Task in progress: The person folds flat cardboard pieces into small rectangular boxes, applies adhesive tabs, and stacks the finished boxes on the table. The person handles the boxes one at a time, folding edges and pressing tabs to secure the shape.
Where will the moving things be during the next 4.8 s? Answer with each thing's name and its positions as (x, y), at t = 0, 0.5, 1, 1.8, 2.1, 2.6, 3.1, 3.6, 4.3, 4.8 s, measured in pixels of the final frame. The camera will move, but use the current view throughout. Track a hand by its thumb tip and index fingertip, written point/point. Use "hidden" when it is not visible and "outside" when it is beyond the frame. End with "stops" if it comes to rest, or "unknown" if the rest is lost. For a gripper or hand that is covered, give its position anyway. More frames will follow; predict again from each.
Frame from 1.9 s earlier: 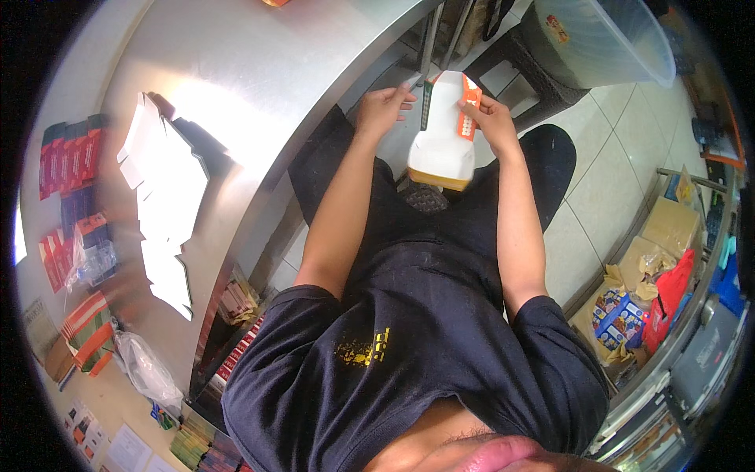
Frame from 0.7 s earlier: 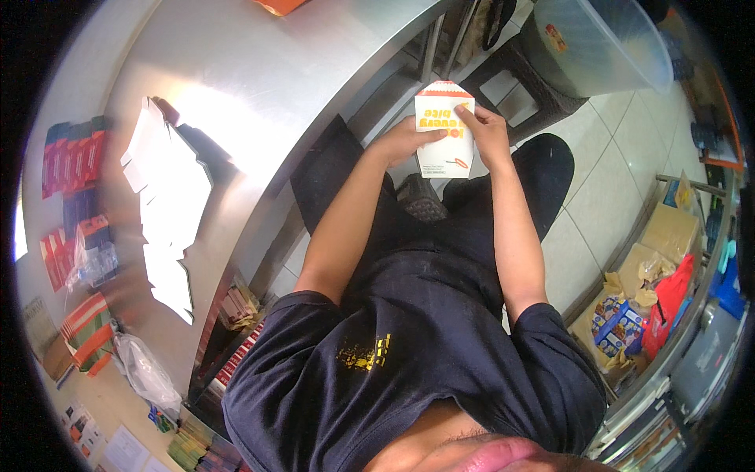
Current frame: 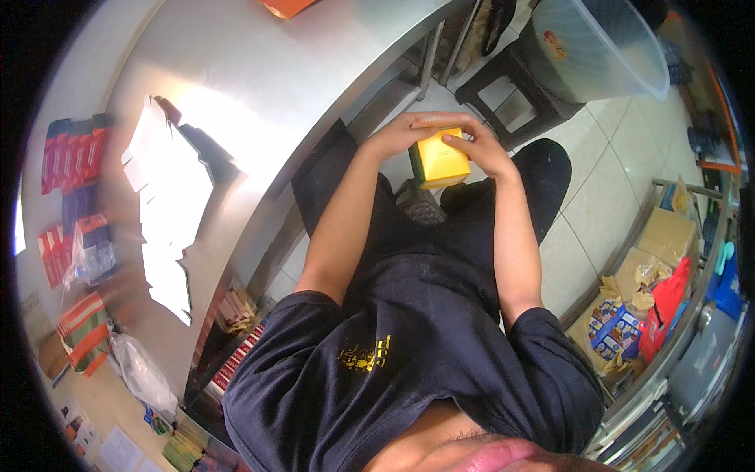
yellow, orange and green cardboard box: (440, 157) (441, 132) (360, 96) outside outside outside outside outside stops
yellow, orange and green cardboard box: (168, 201) (168, 201) (168, 201) (168, 201) (168, 201) (168, 201) (168, 201) (168, 201) (142, 209) (131, 141)
left hand: (436, 131)/(443, 119) (458, 151)/(420, 98) (390, 136)/(334, 60) outside outside outside outside outside (194, 202)/(182, 186) (235, 209)/(231, 194)
right hand: (445, 137)/(448, 116) (451, 121)/(461, 117) (486, 116)/(486, 109) (457, 121)/(459, 118) (442, 123)/(445, 121) (438, 130)/(440, 127) (442, 131)/(443, 131) (444, 130)/(446, 128) (435, 133)/(436, 134) (449, 121)/(446, 122)

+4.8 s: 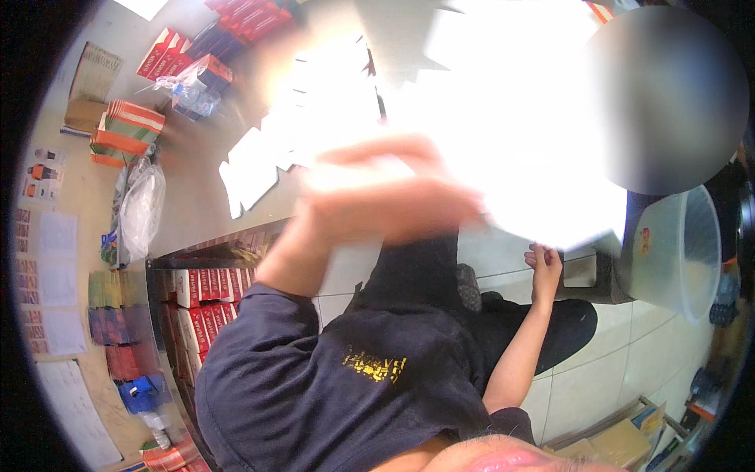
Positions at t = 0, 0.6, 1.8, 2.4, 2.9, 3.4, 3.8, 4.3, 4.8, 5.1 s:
yellow, orange and green cardboard box: (507, 130) (526, 234) (520, 236) (512, 240) (514, 245) (510, 251) (521, 244) (530, 250) stops
left hand: (454, 199)/(461, 190) (512, 189)/(514, 196) (532, 224)/(532, 226) (531, 234)/(529, 233) (532, 235)/(530, 234) (529, 236)/(525, 235) (526, 227)/(526, 218) (531, 227)/(535, 218) stops
right hand: (536, 246)/(533, 244) (567, 260)/(583, 252) (542, 238)/(538, 236) (539, 238)/(536, 239) (540, 239)/(540, 238) (534, 238)/(535, 242) (550, 241)/(550, 249) (555, 240)/(555, 245) (536, 239)/(539, 237) (538, 237)/(536, 235)

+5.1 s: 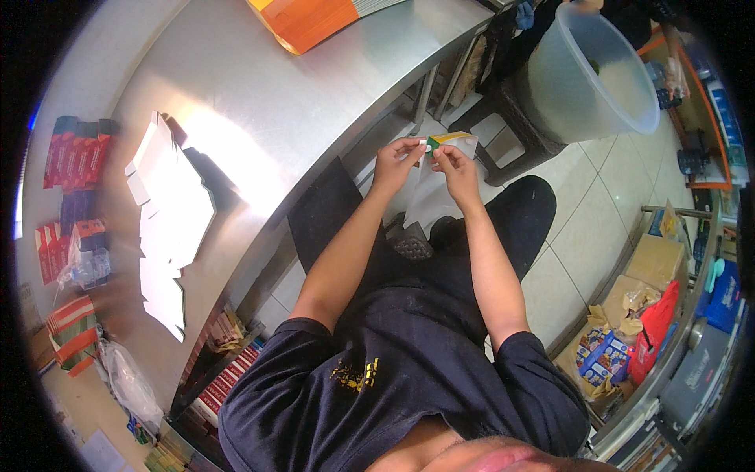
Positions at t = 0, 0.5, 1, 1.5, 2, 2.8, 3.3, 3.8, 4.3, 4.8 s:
yellow, orange and green cardboard box: (432, 175) (432, 176) (439, 173) (460, 122) (412, 175) (405, 174) (403, 161) (413, 155) (445, 143) (462, 156)
left hand: (424, 147)/(424, 141) (433, 154)/(426, 147) (424, 155)/(418, 148) (431, 173)/(415, 154) (415, 143)/(412, 144) (427, 158)/(430, 159) (424, 159)/(426, 156) (422, 163)/(422, 160) (400, 149)/(399, 141) (428, 159)/(427, 150)
right hand: (435, 152)/(433, 150) (435, 157)/(436, 149) (426, 158)/(430, 158) (449, 155)/(455, 155) (425, 170)/(426, 156) (439, 154)/(439, 159) (433, 157)/(435, 167) (431, 160)/(438, 163) (456, 153)/(465, 156) (438, 155)/(439, 159)

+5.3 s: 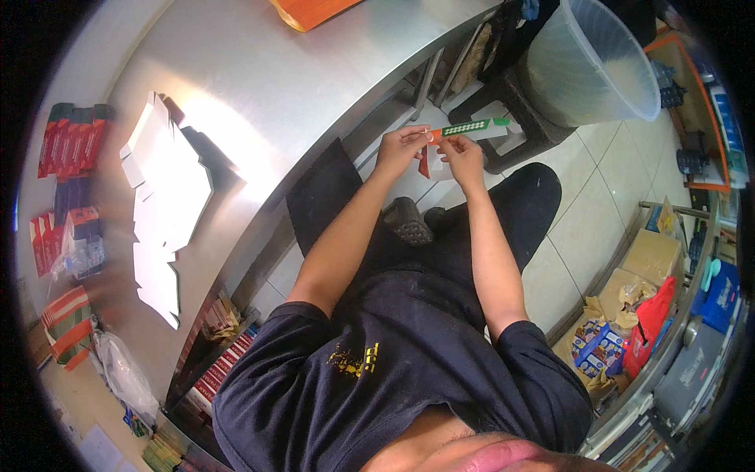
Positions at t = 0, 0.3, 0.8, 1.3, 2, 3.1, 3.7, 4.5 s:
yellow, orange and green cardboard box: (451, 142) (459, 142) (458, 139) (451, 145) (413, 173) (407, 164) (429, 157) (444, 166)
left hand: (430, 135)/(430, 128) (427, 133)/(428, 127) (438, 147)/(428, 134) (425, 146)/(418, 143) (429, 131)/(414, 119) (428, 141)/(430, 139) (405, 123)/(396, 113) (424, 131)/(420, 129)
right hand: (442, 138)/(439, 140) (440, 140)/(436, 138) (439, 144)/(434, 138) (432, 147)/(440, 140) (429, 145)/(429, 133) (435, 141)/(437, 143) (465, 130)/(469, 133) (433, 139)/(435, 138)

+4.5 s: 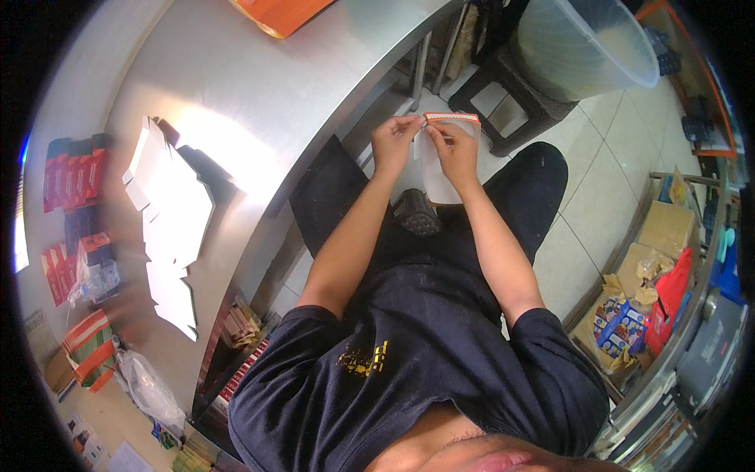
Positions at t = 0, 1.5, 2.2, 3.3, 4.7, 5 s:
yellow, orange and green cardboard box: (446, 153) (446, 151) (440, 155) (445, 176) (413, 151) (419, 144)
left hand: (421, 120)/(417, 119) (430, 127)/(415, 124) (419, 121)/(408, 112) (422, 122)/(420, 131) (435, 139)/(419, 116) (406, 124)/(412, 119)
right hand: (431, 127)/(433, 127) (430, 131)/(429, 125) (456, 120)/(456, 117) (442, 124)/(433, 135) (425, 148)/(423, 124) (431, 157)/(436, 122)

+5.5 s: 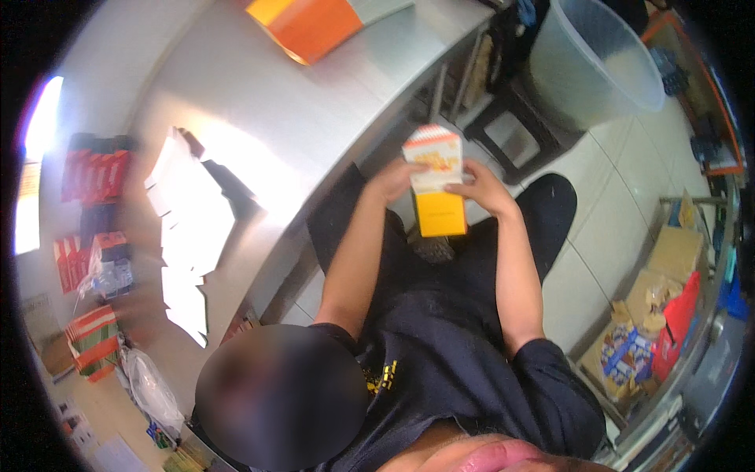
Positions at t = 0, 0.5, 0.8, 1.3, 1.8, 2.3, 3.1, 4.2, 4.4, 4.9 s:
yellow, orange and green cardboard box: (436, 183) (457, 177) (390, 154) outside outside outside outside stops
yellow, orange and green cardboard box: (191, 227) (191, 227) (191, 227) (191, 227) (191, 227) (191, 227) (191, 227) (268, 116) (485, 179) (431, 161)
left hand: (430, 164)/(434, 154) (474, 192)/(432, 141) (429, 189)/(397, 106) outside outside outside (271, 14)/outside (209, 244)/(214, 232) (502, 264)/(501, 245) (397, 149)/(403, 151)
right hand: (446, 183)/(448, 167) (467, 166)/(477, 171) (539, 158)/(498, 147) (474, 154)/(457, 158) (447, 161)/(440, 166) (454, 162)/(447, 166) (465, 163)/(457, 163) (461, 166)/(459, 160) (500, 168)/(499, 157) (452, 169)/(457, 139)

